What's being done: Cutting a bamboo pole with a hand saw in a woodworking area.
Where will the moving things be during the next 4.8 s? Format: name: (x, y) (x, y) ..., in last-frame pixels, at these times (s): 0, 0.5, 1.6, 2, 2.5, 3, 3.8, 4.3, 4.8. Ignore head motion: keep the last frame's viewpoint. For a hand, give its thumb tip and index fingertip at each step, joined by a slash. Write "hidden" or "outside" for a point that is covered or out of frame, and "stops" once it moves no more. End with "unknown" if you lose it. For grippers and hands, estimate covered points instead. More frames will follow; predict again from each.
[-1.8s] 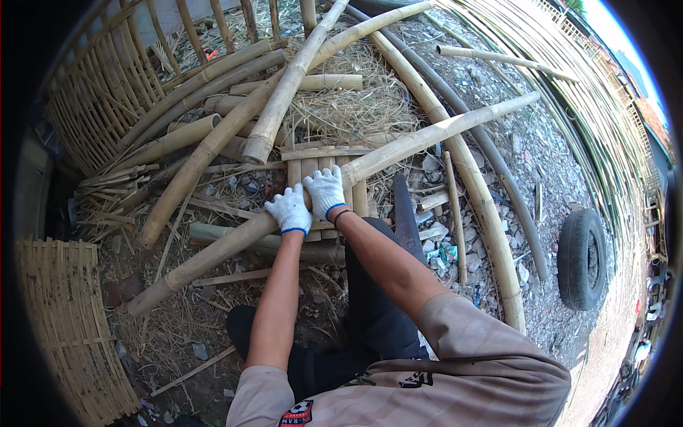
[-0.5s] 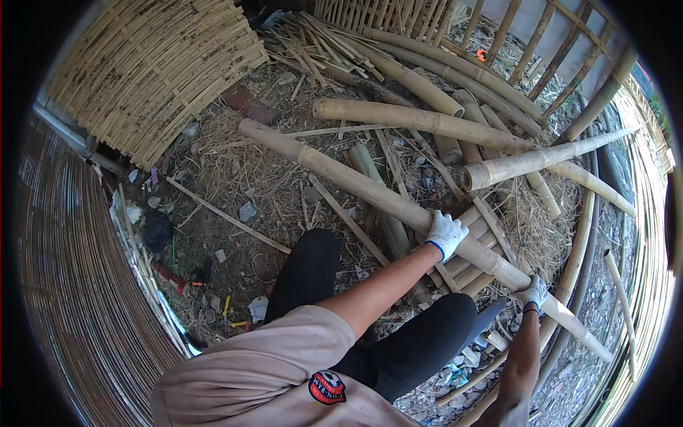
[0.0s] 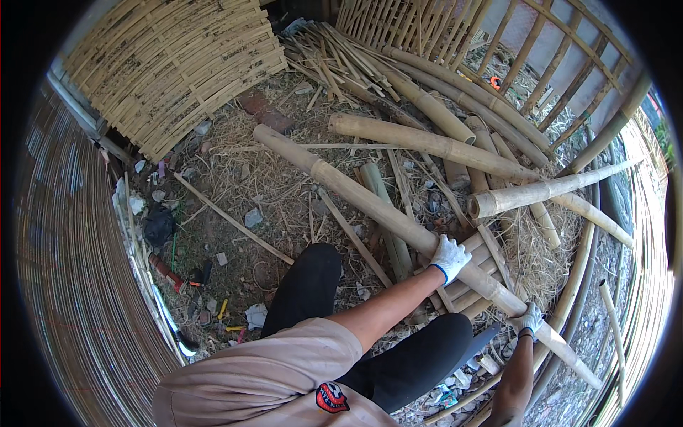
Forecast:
long bamboo pole: (454, 262) (459, 267) (453, 267) (442, 266) (422, 252) (456, 286) (447, 260) (434, 266) (453, 265)
short thick dirt-stained bamboo piece: (379, 104) (379, 104) (379, 104) (379, 104) (373, 99) (378, 106) (383, 89) (372, 96) (367, 93)
left hand: (458, 258)/(462, 255) (458, 260)/(461, 256) (438, 272)/(455, 259) (441, 279)/(452, 268) (456, 257)/(459, 254) (457, 281)/(460, 280) (449, 272)/(455, 261) (453, 283)/(460, 269) (441, 266)/(454, 255)
right hand: (505, 320)/(527, 303) (503, 321)/(527, 305) (516, 256)/(528, 247) (432, 134)/(436, 133) (423, 135)/(426, 134) (415, 139)/(422, 146) (467, 125)/(460, 128) (427, 126)/(443, 133) (465, 298)/(481, 276)

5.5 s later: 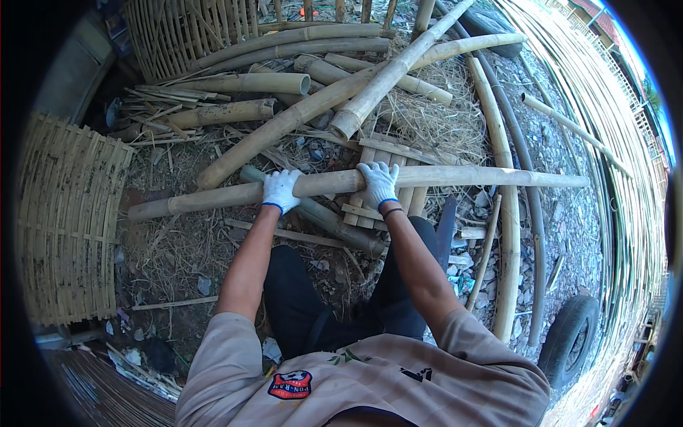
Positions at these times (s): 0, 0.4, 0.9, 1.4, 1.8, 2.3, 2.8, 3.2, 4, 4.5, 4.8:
long bamboo pole: (357, 179) (357, 190) (361, 189) (339, 191) (337, 190) (331, 187) (336, 186) (335, 187) (337, 187) (345, 190) (345, 190)
thin flat bamboo strip: (181, 303) (181, 303) (181, 303) (181, 303) (195, 306) (193, 314) (196, 307) (176, 295) (136, 308) (184, 238) (205, 220)
left hand: (299, 196)/(299, 176) (289, 207)/(290, 185) (284, 209)/(285, 185) (290, 210)/(282, 185) (261, 295)/(260, 288) (242, 301)/(241, 294) (269, 308)/(270, 306) (216, 286)/(214, 277) (287, 214)/(293, 190) (314, 197)/(313, 185) (310, 199)/(311, 189)
right hand: (364, 190)/(359, 167) (392, 197)/(391, 172) (364, 191)/(366, 178) (342, 204)/(339, 178) (350, 200)/(344, 175) (348, 196)/(342, 170) (351, 197)/(344, 172) (349, 197)/(343, 173) (343, 200)/(340, 177) (351, 201)/(348, 177) (349, 202)/(346, 176)

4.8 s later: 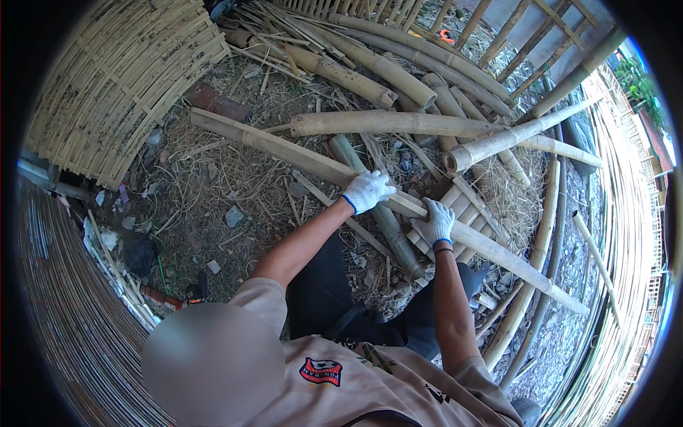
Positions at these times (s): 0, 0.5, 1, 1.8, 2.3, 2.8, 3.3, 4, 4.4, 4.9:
long bamboo pole: (416, 209) (412, 208) (401, 210) (386, 197) (373, 190) (369, 192) (367, 200) (367, 201) (364, 204) (411, 219)
thin flat bamboo strip: (315, 162) (312, 160) (263, 157) (277, 126) (271, 120) (263, 126) (252, 147) (252, 149) (260, 156) (313, 181)
left hand: (385, 199)/(391, 191) (392, 200)/(399, 190) (239, 147)/(225, 156) (257, 124)/(250, 128) (221, 102)/(203, 108) (207, 115)/(194, 119) (184, 142)/(185, 141) (186, 141)/(181, 144) (190, 141)/(185, 144) (181, 139)/(177, 143)
right hand: (413, 221)/(424, 199) (416, 212)/(421, 196) (414, 216)/(417, 205) (323, 159)/(329, 152) (336, 170)/(341, 159) (348, 181)/(355, 176) (335, 193)/(332, 182) (325, 189)/(324, 178) (323, 193)/(321, 178) (372, 214)/(384, 190)

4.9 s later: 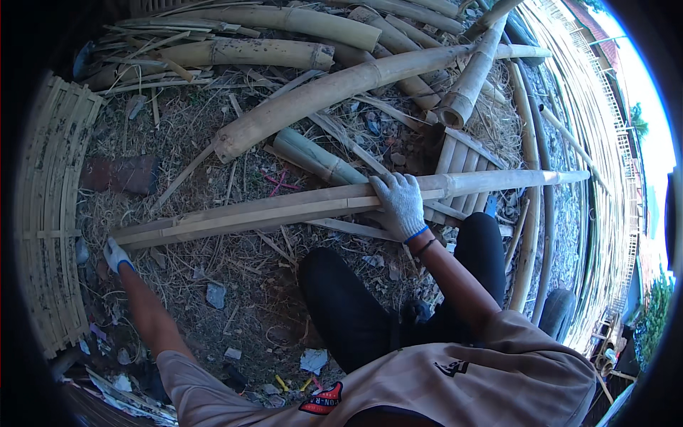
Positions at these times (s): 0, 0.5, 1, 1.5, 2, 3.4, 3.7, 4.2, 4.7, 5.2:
long bamboo pole: (406, 190) (396, 191) (378, 199) (406, 192) (400, 189) (400, 183) (391, 184) (389, 185) (394, 181) (397, 180)
thin flat bamboo strip: (283, 212) (276, 211) (241, 218) (284, 205) (294, 200) (287, 200) (266, 211) (253, 211) (252, 205) (250, 203)
hand saw with wooden handle: (491, 208) (491, 208) (491, 208) (491, 208) (491, 208) (491, 208) (491, 208) (491, 208) (484, 232) (551, 289)
left hand: (107, 235)/(106, 240) (107, 236)/(106, 242) (105, 241)/(101, 246) (125, 224)/(112, 234) (367, 222)/(369, 170) (348, 210)/(337, 183) (336, 212)/(323, 185) (350, 210)/(344, 183) (347, 208)/(340, 180) (352, 207)/(345, 178)
right hand: (368, 212)/(372, 179) (322, 215)/(325, 190) (258, 225)/(261, 212) (268, 227)/(271, 198) (251, 231)/(247, 206) (355, 187)/(354, 181) (339, 194)/(337, 187) (470, 266)/(481, 265) (440, 284)/(441, 286) (508, 284)/(506, 286)

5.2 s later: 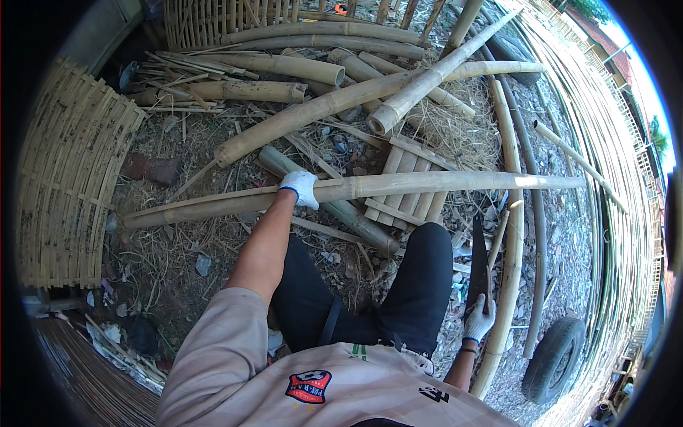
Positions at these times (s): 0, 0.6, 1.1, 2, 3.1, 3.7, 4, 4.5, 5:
long bamboo pole: (357, 187) (365, 191) (364, 191) (364, 191) (360, 189) (371, 191) (374, 189) (371, 190) (364, 193)
thin flat bamboo strip: (237, 194) (242, 197) (242, 196) (246, 195) (241, 196) (253, 193) (255, 191) (256, 189) (248, 196)
hand saw with wooden handle: (478, 272) (394, 201) (374, 196) (364, 171) (346, 198) (361, 165) (366, 167) (369, 158) (354, 178)
left hand: (315, 207)/(314, 184) (325, 210)/(322, 189) (324, 210)/(321, 188) (326, 210)/(323, 189) (322, 209)/(318, 189) (331, 208)/(326, 187) (328, 207)/(324, 186) (335, 209)/(332, 188) (328, 208)/(324, 187)
right hand: (479, 296)/(478, 299) (399, 259)/(398, 269) (371, 247)/(377, 256) (365, 205)/(365, 219) (369, 251)/(369, 259) (365, 197)/(368, 210) (363, 202)/(364, 214) (369, 189)/(372, 203) (366, 209)/(367, 221)

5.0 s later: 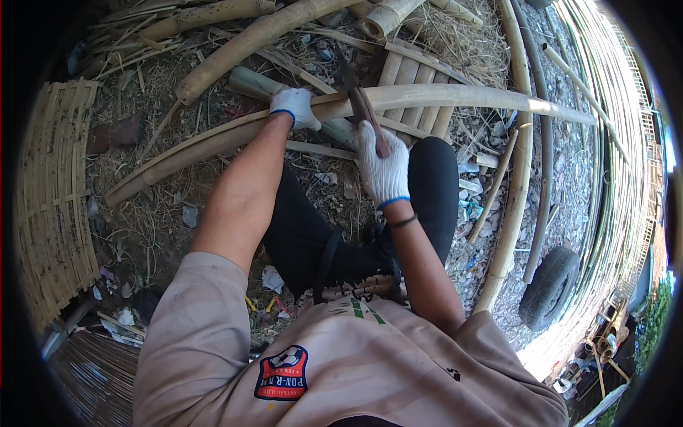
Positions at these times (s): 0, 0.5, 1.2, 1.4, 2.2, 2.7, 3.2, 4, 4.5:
long bamboo pole: (354, 102) (352, 101) (370, 97) (346, 99) (351, 99) (345, 103) (350, 96) (340, 98) (359, 94)
thin flat bamboo strip: (219, 129) (213, 131) (228, 116) (208, 131) (213, 128) (211, 131) (217, 124) (210, 129) (228, 116)
hand saw with wooden handle: (356, 98) (364, 143) (368, 89) (365, 168) (362, 149) (361, 174) (358, 134) (353, 155) (362, 87)
right hand: (365, 127)/(365, 139) (364, 168)/(366, 173) (359, 126)/(361, 138) (371, 196)/(368, 200) (365, 172)/(363, 183) (357, 210)/(357, 208) (358, 168)/(357, 175) (360, 187)/(361, 188) (352, 135)/(355, 148)

